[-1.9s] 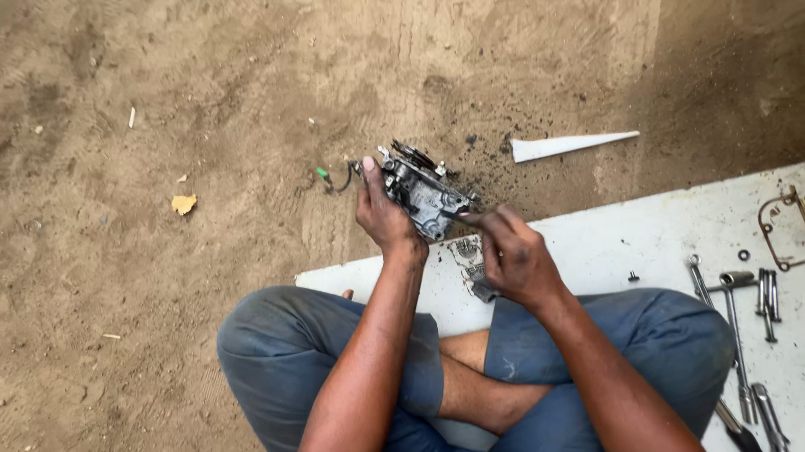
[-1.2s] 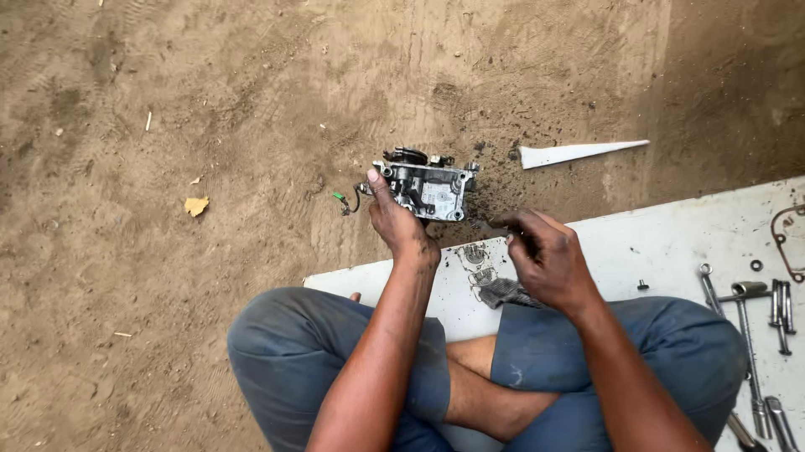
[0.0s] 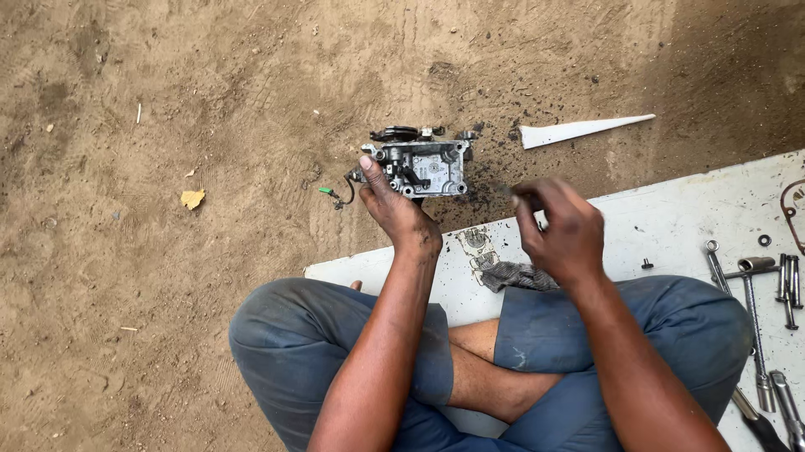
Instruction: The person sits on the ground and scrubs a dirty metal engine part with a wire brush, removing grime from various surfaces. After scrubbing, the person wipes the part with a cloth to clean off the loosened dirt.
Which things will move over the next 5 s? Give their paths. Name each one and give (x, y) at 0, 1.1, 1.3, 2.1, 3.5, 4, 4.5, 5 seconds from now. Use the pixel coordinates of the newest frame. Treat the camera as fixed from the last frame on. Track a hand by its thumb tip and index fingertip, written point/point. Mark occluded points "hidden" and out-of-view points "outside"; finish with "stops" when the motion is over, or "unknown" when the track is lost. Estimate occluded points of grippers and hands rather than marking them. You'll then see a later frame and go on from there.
metal engine part: (419, 166) (434, 152) (422, 136) (473, 139) (480, 145) (515, 187) stops
thin metal scraping tool: (508, 192) (462, 193) (469, 185) (553, 145) (611, 176) (628, 226) stops
grey cloth rag: (516, 276) (516, 276) (516, 276) (516, 276) (516, 276) (586, 352) outside outside
left hand: (364, 162)/(378, 167) (389, 177)/(400, 154) (384, 173)/(401, 144) (413, 161)/(444, 142) (467, 190)/(453, 169) (507, 252)/(510, 211) (745, 226)/(750, 208) (695, 242)/(675, 235)
right hand: (515, 205)/(517, 195) (471, 201)/(469, 183) (486, 204)/(479, 188) (535, 167)/(537, 151) (616, 187)/(621, 168) (567, 267)/(578, 248) (779, 174)/(782, 168) (701, 235)/(657, 223)

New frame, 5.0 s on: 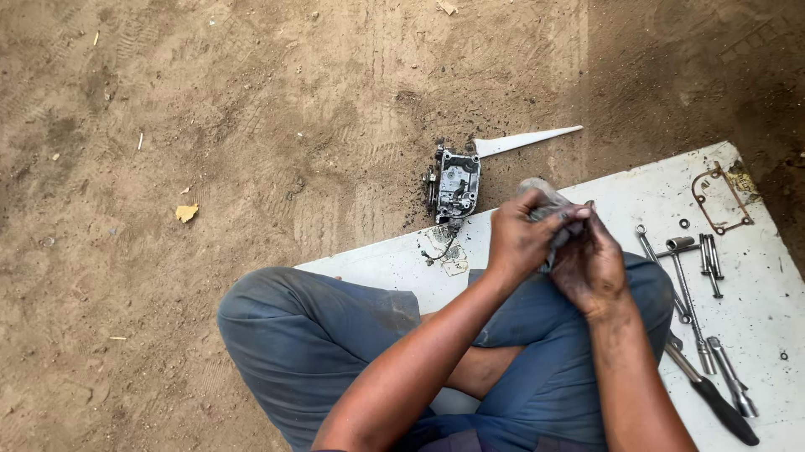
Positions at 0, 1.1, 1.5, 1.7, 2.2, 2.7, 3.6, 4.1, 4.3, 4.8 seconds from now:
metal engine part: (454, 185) (466, 192) (448, 144) (421, 134) (438, 137) (439, 140) (445, 154) (435, 153) (425, 143) (453, 159)
grey cloth rag: (548, 213) (482, 233) (439, 205) (482, 171) (504, 206) (513, 146) (411, 214) (416, 210) (493, 207) (414, 168)
left hand: (577, 210)/(566, 210) (448, 164)/(432, 150) (392, 164)/(439, 144) (365, 166)/(427, 131) (400, 148)/(427, 126) (408, 146)/(435, 130) (419, 161)/(436, 143) (409, 153)/(422, 138) (392, 146)/(418, 136) (413, 158)/(440, 153)
right hand: (586, 214)/(558, 209) (487, 194)/(493, 206) (476, 182)/(472, 173) (542, 183)/(557, 142) (572, 186)/(550, 192) (604, 165)/(599, 144) (481, 191)/(473, 173) (491, 223)/(475, 205) (549, 214)/(537, 207) (492, 177)/(496, 172)

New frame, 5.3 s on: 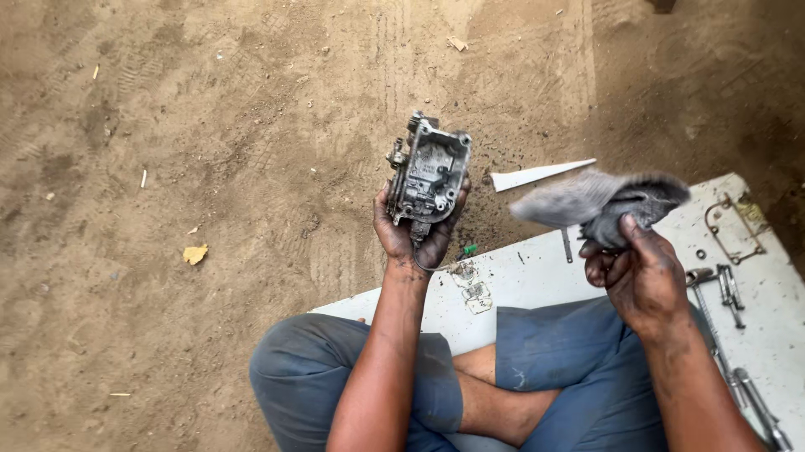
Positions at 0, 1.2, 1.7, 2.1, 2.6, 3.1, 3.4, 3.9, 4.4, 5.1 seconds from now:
metal engine part: (430, 172) (446, 169) (441, 159) (457, 189) (451, 188) (455, 188) (456, 198) (466, 204) (476, 208) (474, 218)
grey cloth rag: (604, 203) (436, 201) (580, 144) (477, 184) (492, 186) (492, 229) (467, 227) (473, 220) (493, 230) (483, 236)
left hand: (381, 185)/(432, 162) (405, 195)/(439, 177) (396, 174)/(431, 151) (422, 180)/(442, 169) (409, 182)/(435, 173) (410, 188)/(430, 160) (410, 187)/(428, 158) (429, 191)/(440, 166) (427, 177)/(461, 172) (452, 195)/(464, 189)
right hand: (618, 218)/(596, 231) (463, 171)/(470, 181) (592, 155)/(583, 135) (503, 167)/(475, 167) (501, 207)/(490, 195) (509, 253)/(501, 217) (478, 258)/(473, 241) (475, 254)/(477, 207) (501, 251)/(502, 233) (498, 257)/(500, 233)

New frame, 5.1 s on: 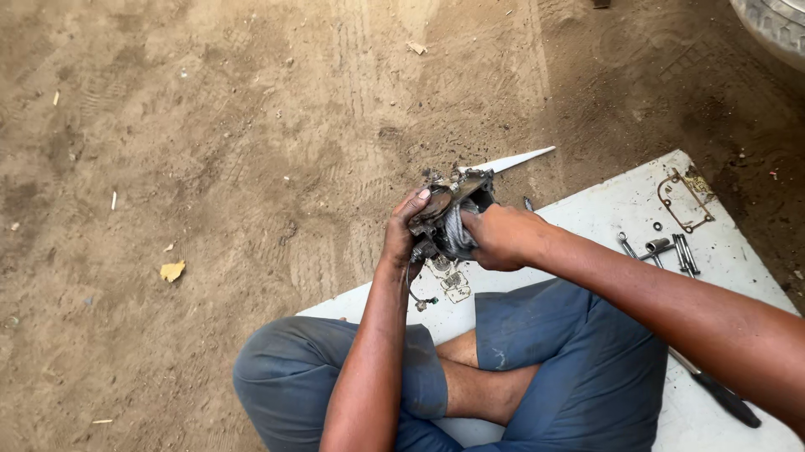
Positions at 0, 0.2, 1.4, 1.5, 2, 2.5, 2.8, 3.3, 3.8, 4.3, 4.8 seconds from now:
metal engine part: (448, 213) (453, 212) (445, 212) (448, 216) (447, 212) (454, 210) (467, 207) (455, 210) (457, 215) (455, 225) (448, 202)
grey cloth rag: (459, 230) (466, 229) (457, 232) (461, 231) (466, 221) (543, 263) (569, 246) (514, 231) (480, 234) (470, 244) (604, 238)
left hand: (425, 194)/(436, 188) (428, 194)/(441, 187) (414, 194)/(429, 188) (422, 195)/(435, 192) (417, 195)/(431, 186) (405, 188)/(433, 187) (427, 217)/(440, 178) (408, 208)/(429, 179) (418, 215)/(434, 180) (423, 213)/(440, 186) (398, 205)/(424, 170)
right hand: (476, 247)/(475, 225) (493, 242)/(477, 225) (462, 261)/(457, 230) (476, 263)/(466, 236) (478, 248)/(478, 223) (551, 257)/(534, 268) (564, 265)/(560, 267) (531, 275)/(535, 243) (494, 259)/(487, 241) (469, 266)/(471, 258) (641, 254)/(624, 231)

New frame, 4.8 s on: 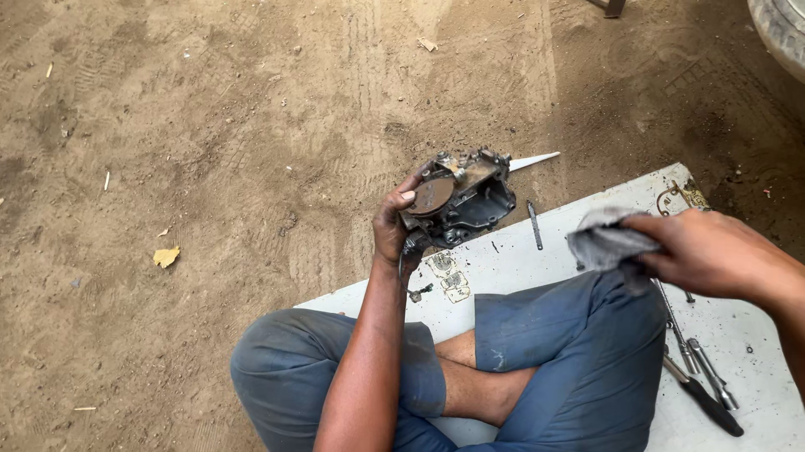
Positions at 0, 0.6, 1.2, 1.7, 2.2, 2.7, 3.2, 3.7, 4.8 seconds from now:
grey cloth rag: (609, 242) (471, 247) (523, 281) (482, 250) (501, 258) (488, 255) (490, 253) (474, 252) (547, 257)
left hand: (407, 198)/(433, 164) (421, 204)/(440, 177) (405, 197)/(423, 156) (414, 205)/(427, 165) (407, 206)/(431, 167) (402, 207)/(426, 169) (409, 206)/(430, 166) (396, 208)/(413, 164) (405, 200)/(432, 167)
right hand: (645, 260)/(629, 237) (481, 250)/(475, 248) (524, 298)/(517, 300) (476, 255)/(473, 252) (508, 274)/(510, 260) (492, 260)/(483, 255) (492, 258)/(485, 254) (480, 261)/(472, 262) (542, 269)/(545, 273)

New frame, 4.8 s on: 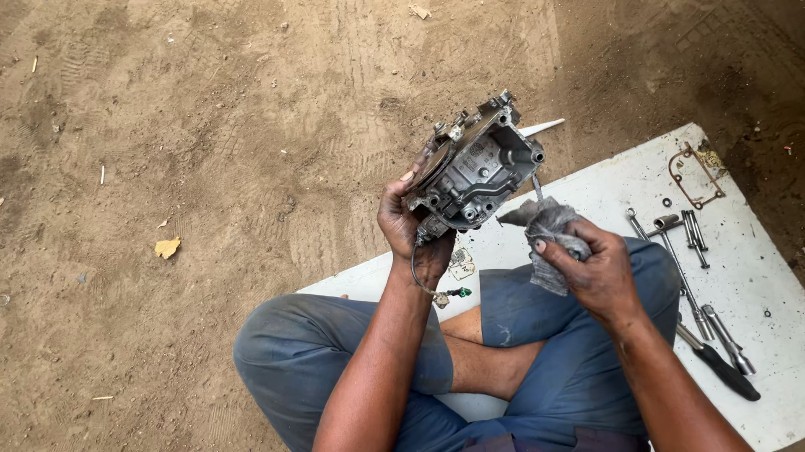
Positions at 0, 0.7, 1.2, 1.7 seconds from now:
metal engine part: (473, 169) (492, 182) (483, 192) (477, 206)
grey cloth rag: (550, 239) (547, 225) (525, 222) (522, 224)
left hand: (405, 180)/(433, 145) (425, 181)/(450, 163) (425, 184)/(447, 182) (422, 200)/(447, 194)
right hand: (543, 251)/(547, 255) (536, 194)/(537, 178) (518, 195)/(518, 179) (509, 209)/(509, 184)

